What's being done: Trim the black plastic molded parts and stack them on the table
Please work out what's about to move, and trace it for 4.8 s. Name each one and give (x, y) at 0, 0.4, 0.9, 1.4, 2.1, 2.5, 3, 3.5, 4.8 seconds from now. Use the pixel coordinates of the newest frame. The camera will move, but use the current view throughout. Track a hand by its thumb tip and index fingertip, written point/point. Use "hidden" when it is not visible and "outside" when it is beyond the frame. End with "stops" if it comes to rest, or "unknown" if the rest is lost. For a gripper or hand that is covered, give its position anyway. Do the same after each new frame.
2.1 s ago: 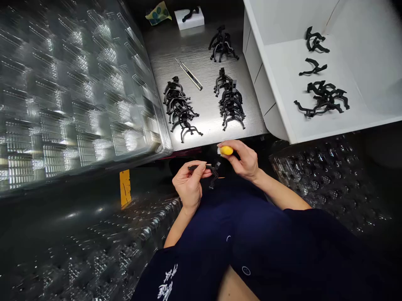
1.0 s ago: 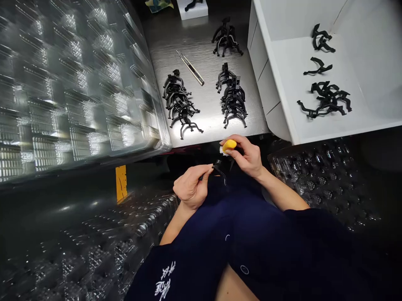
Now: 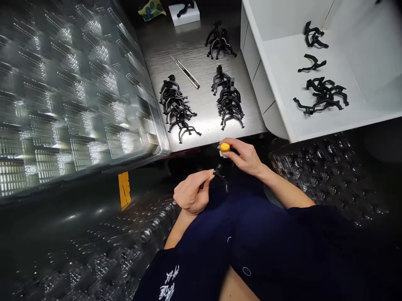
yellow trimming tool: (224, 148) (226, 147) (221, 157) (223, 145) (225, 146) (229, 141) (227, 142) (223, 146) (226, 147)
black forked plastic part: (219, 172) (216, 170) (215, 168) (210, 163) (210, 161) (215, 165) stops
left hand: (210, 172)/(214, 171) (208, 170)/(209, 169) (210, 170)/(215, 169) (200, 157)/(199, 159) (203, 155)/(201, 157) (205, 162)/(206, 162) (209, 165)/(212, 166) (210, 168)/(213, 168) (204, 165)/(206, 166)
right hand: (222, 153)/(218, 147) (224, 153)/(221, 144) (220, 157)/(214, 150) (222, 152)/(218, 145) (223, 152)/(220, 144) (226, 146)/(224, 139) (225, 145)/(223, 137) (221, 150)/(220, 143) (223, 152)/(223, 144)

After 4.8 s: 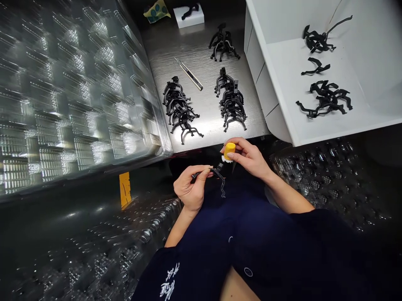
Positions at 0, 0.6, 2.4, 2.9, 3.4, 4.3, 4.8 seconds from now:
yellow trimming tool: (229, 150) (233, 151) outside outside hidden outside outside
right hand: (226, 155)/(226, 147) (228, 154)/(228, 146) outside outside unknown

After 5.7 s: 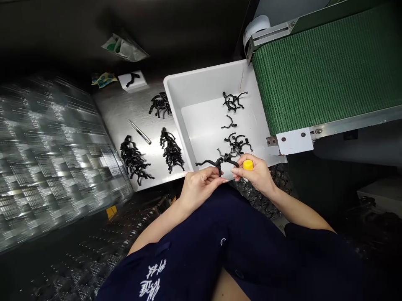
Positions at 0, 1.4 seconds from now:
yellow trimming tool: (248, 166) (279, 162)
black forked plastic part: (215, 163) (228, 157)
black forked plastic part: (229, 159) (254, 153)
left hand: (227, 178)/(221, 177) (235, 169)/(232, 172)
right hand: (230, 171)/(238, 167) (260, 159)/(262, 162)

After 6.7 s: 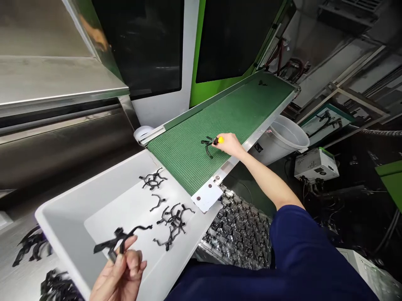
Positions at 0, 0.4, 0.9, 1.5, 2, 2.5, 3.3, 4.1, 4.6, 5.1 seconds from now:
yellow trimming tool: (220, 140) (178, 212) (154, 243) (138, 267) (143, 266) (146, 270) (138, 290) (142, 288) (145, 260) (116, 285)
black forked plastic part: (107, 247) (115, 259) outside outside outside outside outside outside outside outside
black forked plastic part: (124, 237) (130, 243) (89, 298) outside outside outside outside outside outside outside
black forked plastic part: (208, 145) (145, 236) (110, 278) (112, 297) (112, 286) (82, 298) outside outside outside outside
black forked plastic part: (214, 141) (160, 215) (139, 240) (124, 266) (127, 265) (125, 277) (118, 295) (121, 290) (132, 271) (112, 278)
left hand: (133, 246)/(130, 238) (137, 255)/(147, 247) outside/(116, 288) outside outside/(120, 299) outside outside outside outside outside
right hand: (214, 146)/(215, 145) (161, 222)/(167, 220) (129, 265)/(139, 249) outside/(126, 275) (115, 291)/(129, 270) (119, 296)/(139, 283) outside outside (122, 281)/(142, 263) outside/(114, 288)

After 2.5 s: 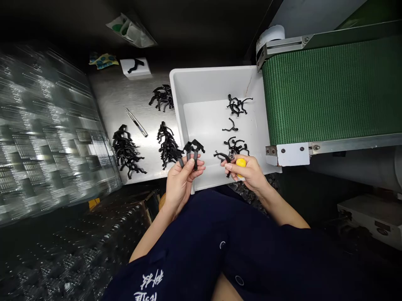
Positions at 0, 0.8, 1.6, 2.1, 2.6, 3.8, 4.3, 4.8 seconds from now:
yellow trimming tool: (241, 165) (234, 172) (232, 173) (240, 158) (213, 157) (219, 160) (224, 150) (216, 153)
black forked plastic part: (180, 156) (185, 163) (185, 160) (188, 163) (196, 165) (188, 162) (191, 162) (198, 162)
black forked plastic part: (188, 150) (195, 158) (195, 157) (198, 159) (207, 162) (199, 157) (202, 157) (209, 159)
black forked plastic part: (198, 148) (204, 157) (203, 157) (206, 158) (213, 160) (215, 160) (218, 152) (212, 151)
black forked plastic part: (225, 158) (221, 164) (220, 163) (231, 157) (217, 150) (224, 146) (220, 145) (213, 149)
left hand: (198, 158)/(197, 157) (204, 169)/(200, 166) (199, 166)/(200, 165) (202, 172)/(202, 169) (210, 177)/(210, 173) (193, 168)/(204, 168) (194, 172)/(204, 169) (196, 172)/(209, 173)
right hand: (224, 166)/(227, 168) (222, 171)/(221, 176) (217, 168)/(217, 175) (224, 159)/(231, 158) (202, 164)/(209, 158) (208, 156)/(215, 153) (209, 152)/(215, 151) (215, 155)/(212, 151)

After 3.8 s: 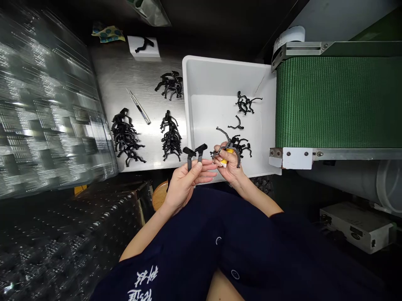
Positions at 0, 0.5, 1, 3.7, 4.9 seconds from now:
yellow trimming tool: (227, 156) (229, 146) (219, 149) (252, 158) (230, 157)
black forked plastic part: (189, 156) (192, 155) (200, 157) (219, 141) (219, 141)
black forked plastic part: (201, 151) (203, 152) (210, 155) (221, 143) (221, 143)
black forked plastic part: (218, 156) (221, 148) (213, 147) (223, 112) (223, 112)
black forked plastic part: (229, 143) (223, 142) (214, 146) (224, 112) (224, 112)
left hand: (204, 161)/(211, 162) (205, 165)/(212, 164) (208, 166)/(217, 168) unknown
right hand: (217, 151)/(223, 149) (214, 147)/(220, 147) (217, 151)/(214, 146) (230, 164)/(233, 161) (224, 161)/(226, 158)

